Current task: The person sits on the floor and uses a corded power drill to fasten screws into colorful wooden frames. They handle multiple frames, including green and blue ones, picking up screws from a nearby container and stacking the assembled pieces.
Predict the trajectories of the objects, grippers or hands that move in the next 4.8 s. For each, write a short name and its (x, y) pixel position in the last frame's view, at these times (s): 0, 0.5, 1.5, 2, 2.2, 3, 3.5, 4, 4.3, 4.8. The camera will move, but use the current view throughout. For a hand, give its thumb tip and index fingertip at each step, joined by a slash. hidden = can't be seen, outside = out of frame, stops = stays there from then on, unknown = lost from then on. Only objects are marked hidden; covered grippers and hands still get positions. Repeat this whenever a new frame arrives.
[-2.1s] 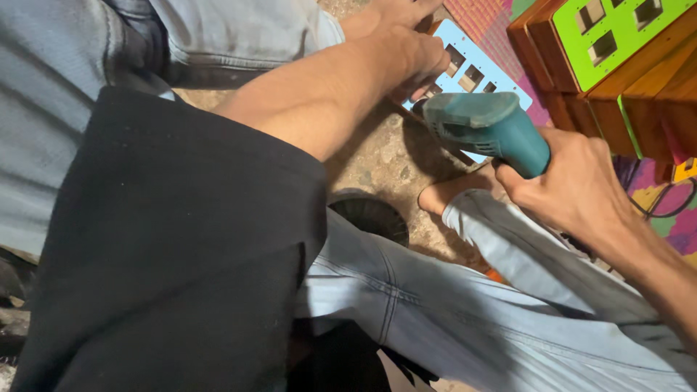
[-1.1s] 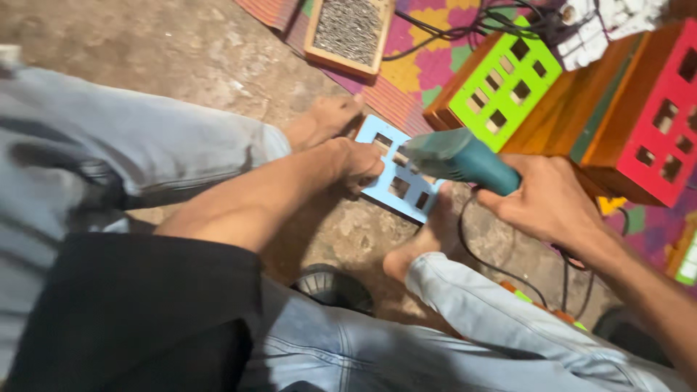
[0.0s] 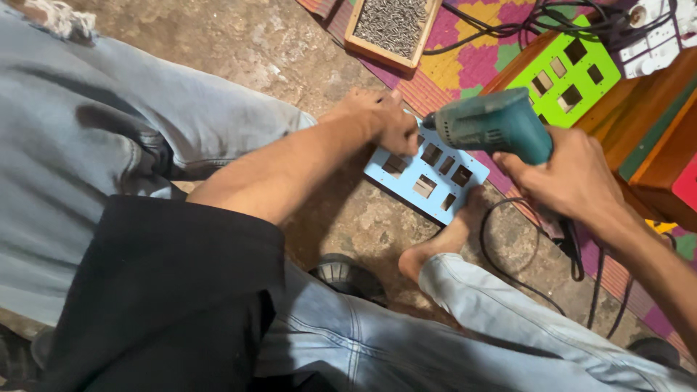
teal corded power drill: (495, 124) (477, 107) (480, 115) (511, 138) (514, 145) (504, 164) (554, 261) (515, 214) (515, 254) (521, 258)
wooden frame with light blue faceplate: (427, 172) (427, 172) (427, 172) (427, 172) (427, 172) (427, 172) (427, 172) (427, 172) (414, 234) (405, 238)
left hand: (407, 151)/(405, 139) (406, 122)/(414, 110) (410, 127)/(414, 118) (419, 122)/(419, 119) (410, 128)/(415, 119) (410, 35)/(413, 25) (385, 62)/(387, 53) (402, 129)/(405, 128) (373, 137)/(396, 151) (409, 153)/(410, 175)
right hand: (503, 160)/(530, 165) (485, 145)/(515, 140) (491, 154)/(517, 149) (518, 167)/(539, 158) (517, 177)/(535, 161) (516, 199)/(532, 187) (545, 261)/(569, 241) (524, 252)/(544, 230) (522, 285)/(539, 273) (528, 284)/(544, 274)

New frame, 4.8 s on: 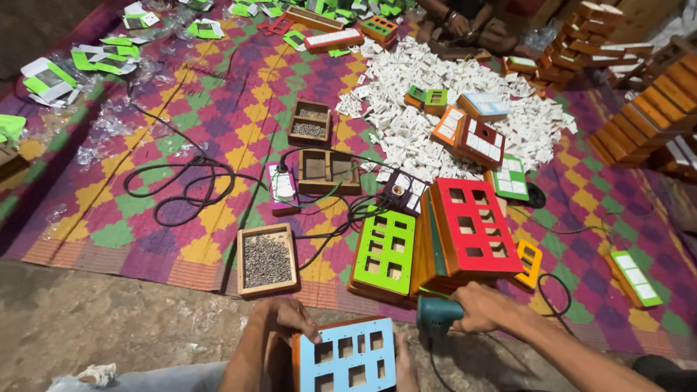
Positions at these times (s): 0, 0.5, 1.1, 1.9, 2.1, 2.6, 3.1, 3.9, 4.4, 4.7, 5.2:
teal corded power drill: (437, 316) (439, 310) (437, 308) (438, 304) (437, 300) (429, 325) (419, 321) (429, 319) (435, 318) (440, 316) (434, 316)
wooden frame with light blue faceplate: (347, 360) (356, 257) (391, 247) (395, 246) (395, 244) (387, 272) (377, 276) (376, 263) (376, 268) (378, 271) (382, 267)
left hand: (307, 304)/(321, 316) (309, 264)/(316, 271) (368, 262)/(367, 263) (374, 264)/(368, 268) (373, 259)/(366, 265) (365, 223)/(362, 239) (370, 224)/(362, 214) (372, 220)/(365, 216) (373, 230)/(367, 217) (369, 236)/(359, 238) (376, 228)/(366, 225)
right hand: (454, 329)/(459, 314) (458, 324)/(460, 309) (456, 320)/(458, 307) (459, 317)/(460, 305) (459, 315)/(460, 304) (451, 341)/(451, 332) (441, 329)/(441, 322) (459, 322)/(446, 316) (452, 329)/(446, 321) (453, 332)/(448, 321) (455, 334)/(458, 332)

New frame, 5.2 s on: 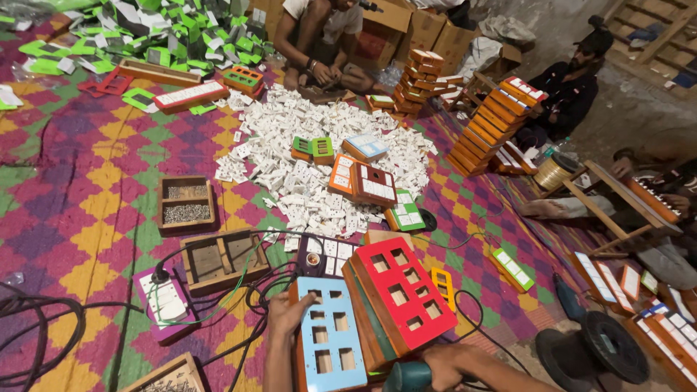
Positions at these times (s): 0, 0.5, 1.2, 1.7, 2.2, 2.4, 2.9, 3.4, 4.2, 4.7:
teal corded power drill: (408, 377) (407, 384) (406, 380) (405, 379) (404, 378) (404, 378) (404, 378) (407, 378) (417, 355) (419, 331)
wooden frame with light blue faceplate: (329, 333) (328, 337) (326, 336) (324, 338) (324, 335) (325, 334) (324, 335) (327, 330) (334, 309) (334, 309)
left hand: (314, 295)/(298, 291) (311, 299)/(290, 293) (306, 302)/(294, 289) (307, 304)/(284, 288) (306, 303)/(288, 285) (306, 300)/(291, 286) (305, 294)/(291, 288) (308, 292)/(279, 276) (399, 369)/(398, 334) (408, 359)/(398, 324)
right hand: (438, 391)/(436, 385) outside outside outside/(443, 391) (441, 391)/(444, 387) outside/(443, 388) outside/(440, 389) (446, 390)/(444, 387) (428, 374)/(418, 347) outside

